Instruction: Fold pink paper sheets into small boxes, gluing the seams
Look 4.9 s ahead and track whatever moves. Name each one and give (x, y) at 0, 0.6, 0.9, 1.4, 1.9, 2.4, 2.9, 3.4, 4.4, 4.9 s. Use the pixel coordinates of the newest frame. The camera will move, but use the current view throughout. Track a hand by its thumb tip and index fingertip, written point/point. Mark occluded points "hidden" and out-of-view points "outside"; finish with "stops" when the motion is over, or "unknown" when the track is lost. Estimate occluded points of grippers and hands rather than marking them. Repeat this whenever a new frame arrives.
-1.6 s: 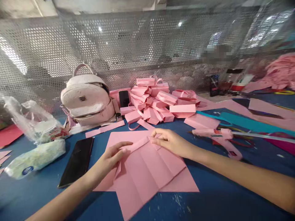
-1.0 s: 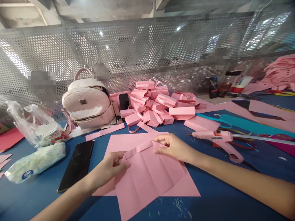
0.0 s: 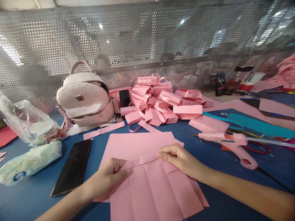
creased pink paper sheet: (152, 189) (152, 183) (150, 178) (147, 174) (148, 173) (148, 173) (149, 180) (153, 188) (149, 185) (147, 183)
left hand: (136, 168)/(124, 180) (136, 165)/(126, 187) (133, 160)/(130, 184) (131, 155)/(129, 178) (128, 158)/(123, 176) (127, 155)/(124, 172) (129, 159)/(119, 176) (134, 168)/(122, 185) (137, 167)/(130, 191) (130, 159)/(123, 177)
right hand: (156, 155)/(174, 159) (159, 162)/(179, 166) (158, 162)/(179, 163) (161, 159)/(180, 161) (162, 155)/(180, 158) (165, 150)/(180, 153) (164, 158)/(179, 160) (160, 169)/(179, 174) (157, 174)/(178, 169) (160, 165)/(180, 166)

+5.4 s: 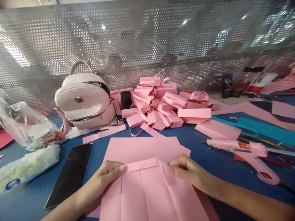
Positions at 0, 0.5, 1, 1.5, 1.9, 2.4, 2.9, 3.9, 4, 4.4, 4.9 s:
creased pink paper sheet: (148, 193) (151, 195) (147, 197) (153, 200) (155, 200) (154, 192) (153, 196) stops
left hand: (127, 163)/(123, 183) (130, 169)/(122, 191) (129, 168)/(124, 187) (135, 177)/(123, 194) (137, 178)/(134, 191) (135, 178)/(134, 189) (138, 191)/(132, 201) (136, 181)/(124, 196) (136, 181)/(124, 196) (135, 184)/(120, 195) (136, 184)/(121, 197)
right hand: (165, 170)/(187, 171) (163, 169)/(183, 176) (158, 179)/(168, 170) (159, 181)/(181, 179) (161, 171)/(184, 174) (163, 158)/(184, 167) (160, 168)/(183, 173) (159, 171)/(175, 174) (158, 169)/(176, 172) (161, 164)/(178, 173) (162, 174)/(179, 175)

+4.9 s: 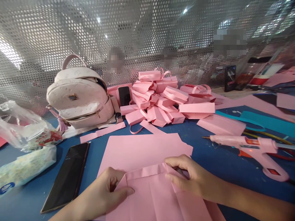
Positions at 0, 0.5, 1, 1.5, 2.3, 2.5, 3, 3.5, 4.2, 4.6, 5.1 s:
creased pink paper sheet: (153, 196) (153, 196) (153, 201) (153, 201) (150, 195) (149, 194) (150, 186) (146, 186) (150, 185) (149, 181) (149, 190)
left hand: (136, 185)/(121, 199) (135, 185)/(120, 196) (138, 193)/(123, 207) (137, 192)/(124, 206) (134, 180)/(124, 195) (132, 176)/(125, 191) (128, 170)/(123, 182) (129, 167)/(132, 161) unknown
right hand: (165, 174)/(183, 175) (164, 173)/(182, 176) (165, 172)/(189, 176) (163, 175)/(182, 179) (164, 170)/(186, 174) (165, 166)/(186, 170) (170, 155)/(191, 164) (165, 171)/(159, 148) (172, 145)/(163, 145) (172, 142)/(164, 144) (170, 152)/(164, 151)

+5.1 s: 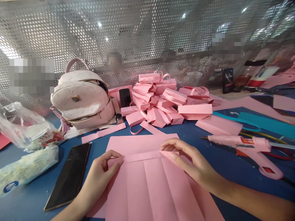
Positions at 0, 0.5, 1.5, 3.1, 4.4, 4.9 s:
creased pink paper sheet: (149, 187) (139, 214) outside outside (162, 220) outside
left hand: (125, 158)/(125, 162) (132, 178)/(139, 179) outside unknown
right hand: (169, 151)/(163, 150) (167, 194)/(152, 191) (174, 183)/(173, 186) (178, 190)/(178, 194) (173, 197)/(161, 194) (164, 193)/(149, 194)

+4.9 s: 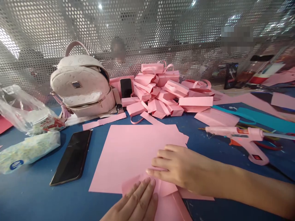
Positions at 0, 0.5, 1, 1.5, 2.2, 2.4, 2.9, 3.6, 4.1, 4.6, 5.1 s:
creased pink paper sheet: (159, 200) (157, 205) (159, 209) (160, 207) outside outside outside (169, 182) (167, 183) (168, 188) (169, 191)
left hand: (147, 211)/(157, 193) (144, 215)/(156, 199) (145, 216)/(158, 196) (146, 218)/(159, 198) (144, 219)/(167, 192) (162, 214)/(185, 194) (172, 170)/(173, 171) (138, 160)/(138, 162) (135, 157)/(141, 162) (138, 165)/(143, 164) (129, 189)/(144, 180)
right hand: (162, 173)/(149, 173) (134, 177)/(127, 178) (153, 178)/(137, 170) (183, 174)/(158, 163) outside outside (194, 163)/(183, 160) (178, 157)/(178, 155) (172, 158)/(160, 164) (182, 172)/(160, 166) (166, 176)/(157, 170)

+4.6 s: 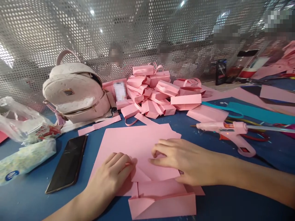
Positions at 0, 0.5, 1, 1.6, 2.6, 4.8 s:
left hand: (131, 165)/(136, 165) (122, 190)/(136, 180) (118, 191)/(136, 180) (122, 190)/(139, 176) (138, 163)/(150, 161) (127, 183)/(141, 168)
right hand: (172, 169)/(152, 165) (157, 174)/(149, 169) (149, 167)/(140, 163) (176, 173)/(163, 163) (165, 159)/(164, 163) unknown

